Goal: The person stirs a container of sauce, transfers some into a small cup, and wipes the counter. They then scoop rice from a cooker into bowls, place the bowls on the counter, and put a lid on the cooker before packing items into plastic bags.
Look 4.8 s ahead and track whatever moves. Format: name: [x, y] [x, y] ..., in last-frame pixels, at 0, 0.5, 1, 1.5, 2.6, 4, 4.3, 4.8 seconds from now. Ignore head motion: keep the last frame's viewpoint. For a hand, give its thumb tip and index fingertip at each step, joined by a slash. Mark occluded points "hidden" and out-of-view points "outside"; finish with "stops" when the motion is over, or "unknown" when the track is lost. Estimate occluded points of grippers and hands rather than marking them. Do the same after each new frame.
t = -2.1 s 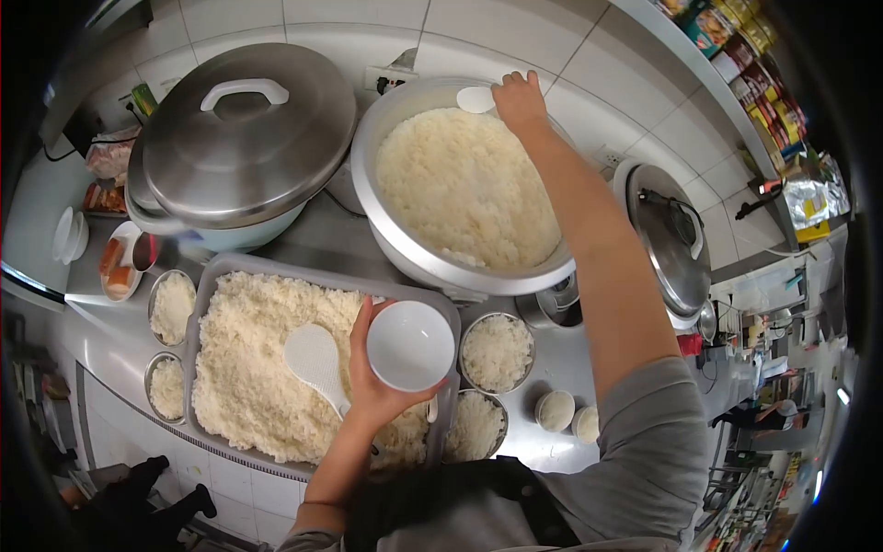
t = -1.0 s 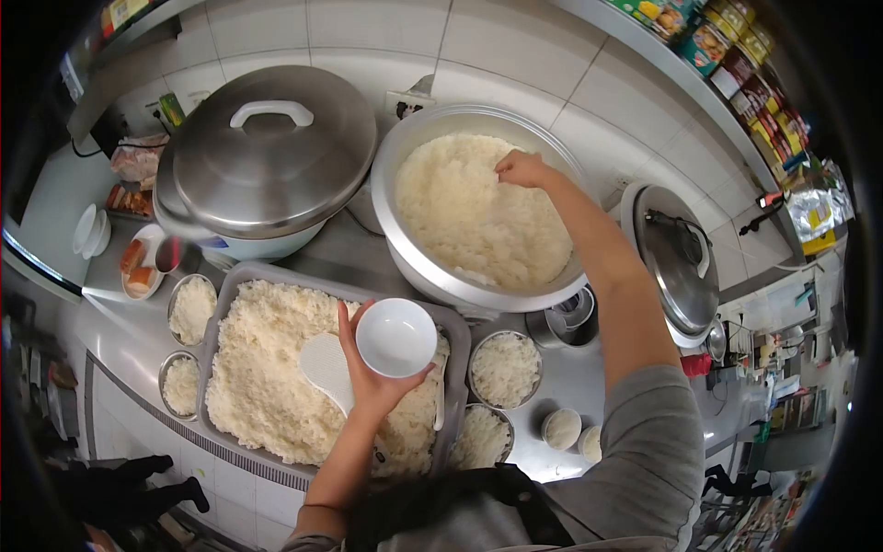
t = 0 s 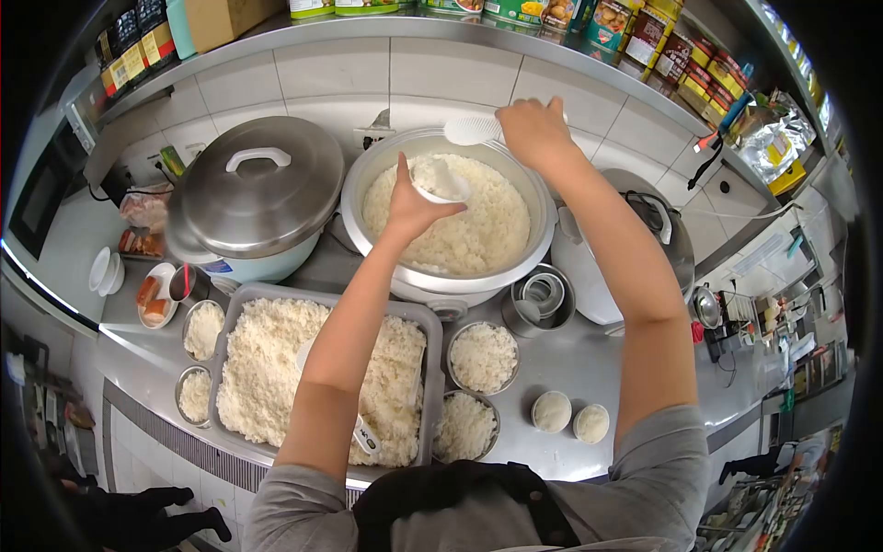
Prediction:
small white rice bowl: [439, 184] [433, 218] [429, 233] [374, 244] [379, 289] [421, 203] [427, 204] [423, 213]
white plastic rice paddle: [479, 131] [453, 212] [465, 208] [464, 172] [457, 171] [456, 195] [442, 195] [440, 208]
left hand: [465, 208]/[397, 157] [456, 247]/[396, 172] [448, 261]/[391, 180] [410, 267]/[326, 215] [413, 309]/[332, 262] [445, 228]/[382, 175] [448, 234]/[393, 176] [445, 239]/[381, 170]
right hand: [509, 132]/[499, 128] [504, 232]/[476, 209] [501, 246]/[487, 214] [503, 189]/[490, 176] [469, 175]/[466, 172] [489, 236]/[474, 195] [488, 241]/[458, 207] [474, 245]/[461, 214]

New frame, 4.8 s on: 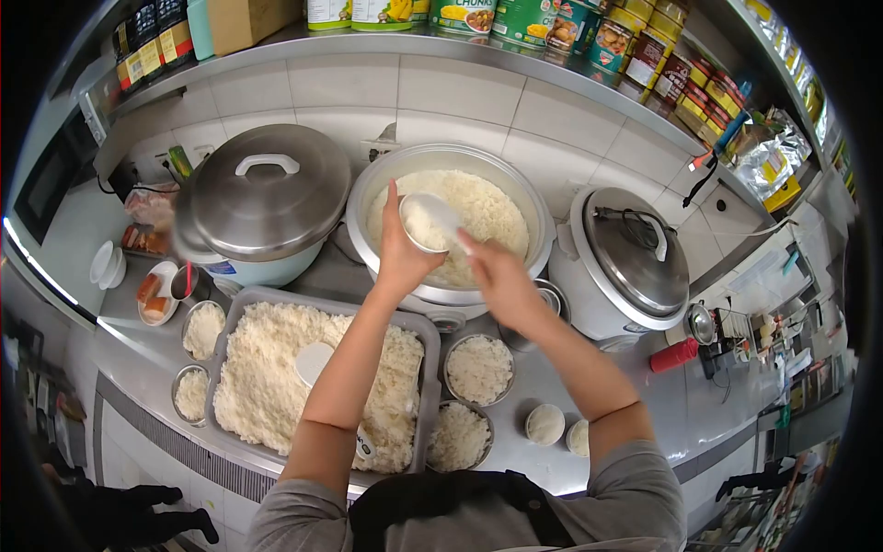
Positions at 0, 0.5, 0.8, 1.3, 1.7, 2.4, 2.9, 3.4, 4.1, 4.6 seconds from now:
small white rice bowl: [426, 225] [419, 243] [414, 249] [360, 279] [359, 293] [413, 237] [409, 223] [404, 232] [401, 242] [391, 265]
white plastic rice paddle: [443, 221] [436, 240] [448, 244] [469, 205] [473, 248] [473, 183] [429, 218] [447, 200] [444, 237] [433, 299]
left hand: [446, 251]/[389, 182] [438, 268]/[384, 198] [437, 274]/[376, 208] [392, 302]/[319, 249] [389, 316]/[318, 263] [435, 262]/[375, 203] [435, 243]/[366, 194] [423, 257]/[362, 195] [428, 262]/[353, 215] [418, 279]/[348, 243]
right hand: [475, 257]/[463, 227] [475, 272]/[461, 245] [487, 287]/[474, 255] [500, 216]/[494, 210] [491, 240]/[491, 239] [493, 195]/[496, 195] [465, 266]/[451, 226] [470, 251]/[457, 216] [450, 278]/[454, 244] [418, 334]/[425, 300]

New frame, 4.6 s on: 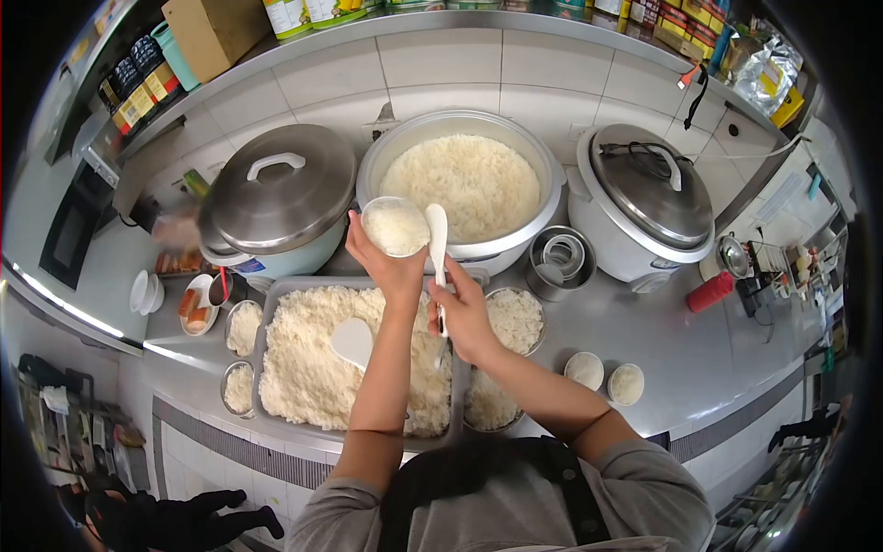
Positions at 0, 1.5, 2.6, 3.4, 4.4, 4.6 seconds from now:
small white rice bowl: [395, 228] [330, 410] [340, 411] [336, 411] [618, 489] [658, 521]
white plastic rice paddle: [439, 253] [400, 313] [417, 320] stops
steel cooker lid with white handle: [283, 188] [283, 188] [428, 156] [447, 172] [481, 173] [481, 173]
left hand: [424, 237]/[349, 214] [357, 420]/[298, 400] [366, 423]/[304, 398] [362, 422]/[297, 395] [591, 477]/[623, 410] [618, 425]/[654, 368]
right hand: [428, 288]/[434, 255] [386, 316]/[394, 300] [436, 123]/[415, 111] [450, 146]/[432, 124] [594, 507]/[653, 467] [637, 534]/[689, 504]

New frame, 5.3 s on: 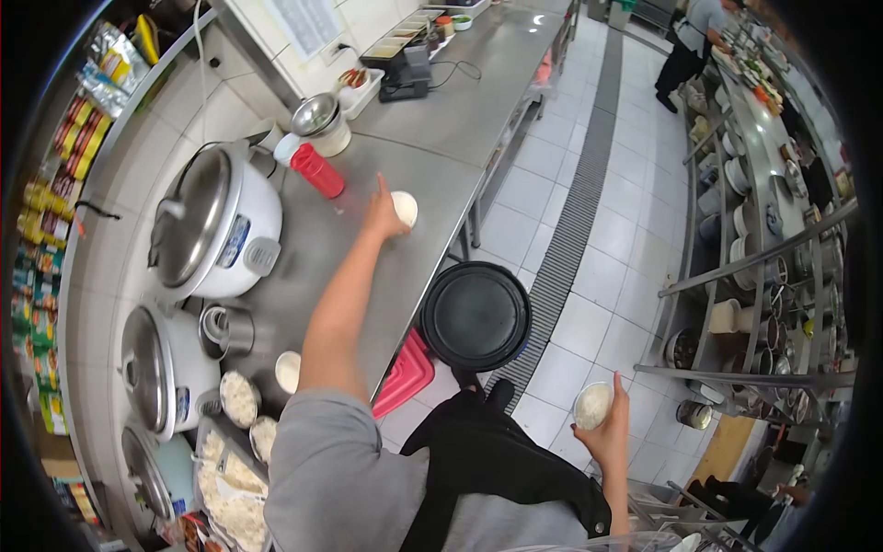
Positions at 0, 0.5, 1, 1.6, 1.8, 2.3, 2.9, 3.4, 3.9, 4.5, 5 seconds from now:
small white rice bowl: [593, 406] [521, 327] [550, 279] [670, 220] [660, 199] [613, 107] [538, 31] [490, 18] stops
small white rice bowl: [402, 210] [433, 114] [433, 114] [433, 114] [433, 114] [433, 114] [433, 114] [433, 114] [429, 114] [521, 47] [506, 25]
small white rice bowl: [290, 371] [290, 371] [296, 366] [400, 231] [447, 177] [498, 87] [481, 28] stops
left hand: [407, 233]/[376, 175] [340, 272]/[295, 250] [315, 373]/[270, 355] [424, 240]/[374, 213] [470, 186]/[429, 149] [507, 90]/[489, 58] [507, 51]/[472, 40] [476, 95]/[453, 101] [443, 109]/[401, 119] [534, 49]/[499, 36] [554, 12]/outside
right hand: [578, 428]/[621, 372] [509, 352]/[527, 280] [550, 305]/[546, 235] [674, 239]/[675, 183] [663, 214]/[665, 161] [614, 114]/[615, 78] [541, 34]/[536, 11] [493, 23]/outside [538, 33]/[535, 14] [609, 93]/[615, 83] [626, 66]/[632, 61]

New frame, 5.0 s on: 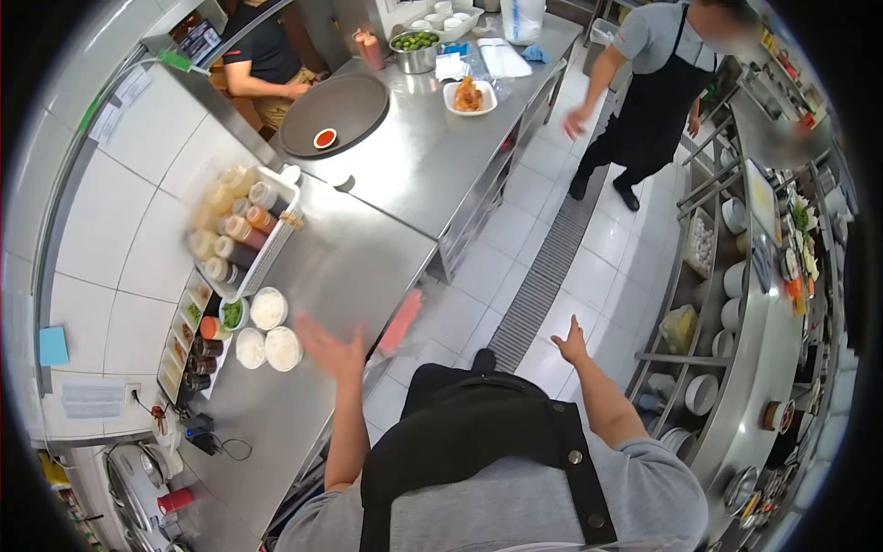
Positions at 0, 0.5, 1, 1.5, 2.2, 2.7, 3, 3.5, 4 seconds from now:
clear plastic bag with blue print: [502, 58] [502, 58] [502, 58] [502, 58] [502, 58] [498, 64] [497, 62] [491, 39] [464, 48]
left hand: [361, 325]/[303, 312] [458, 128]/[444, 131] [506, 152]/[493, 154] [451, 118]/[440, 124] [504, 66]/[497, 68] [514, 55]/[507, 57] [510, 56]/[504, 58] [501, 20]/[482, 13] [468, 17]/[464, 13]
right hand: [548, 339]/[574, 312] [550, 290]/[564, 267] [606, 293]/[614, 299] [546, 85]/[556, 76] [524, 52]/[526, 50] [508, 58]/[506, 56] [503, 47]/[502, 44] [492, 11]/[491, 8] [499, 34]/[481, 24]

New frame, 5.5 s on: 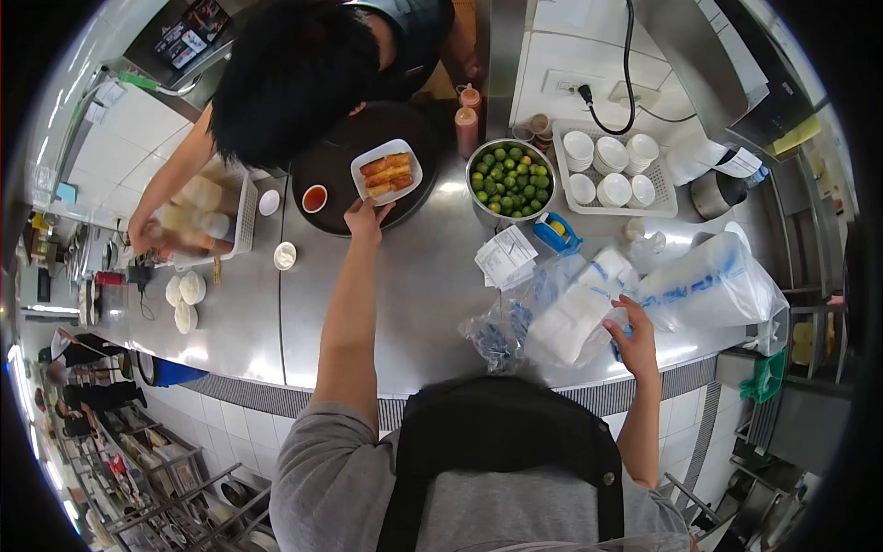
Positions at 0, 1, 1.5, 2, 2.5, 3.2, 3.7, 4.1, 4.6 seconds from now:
white dish of spring rolls: [386, 172] [587, 239] [614, 230] [615, 234] [617, 237] [613, 229] [614, 231] [616, 237] [620, 241]
left hand: [373, 198]/[376, 193] [556, 272]/[546, 253] [593, 271]/[573, 249] [596, 275]/[576, 254] [597, 279]/[577, 255] [596, 270]/[574, 249] [596, 270]/[575, 250] [597, 276]/[577, 255] [601, 282]/[583, 260]
right hand: [606, 325]/[617, 304] [638, 274]/[642, 271] [621, 244]/[633, 244] [625, 245]/[633, 248] [626, 248]/[635, 251] [628, 244]/[637, 244] [631, 246]/[638, 247] [649, 247]/[657, 243] [646, 239]/[654, 227]

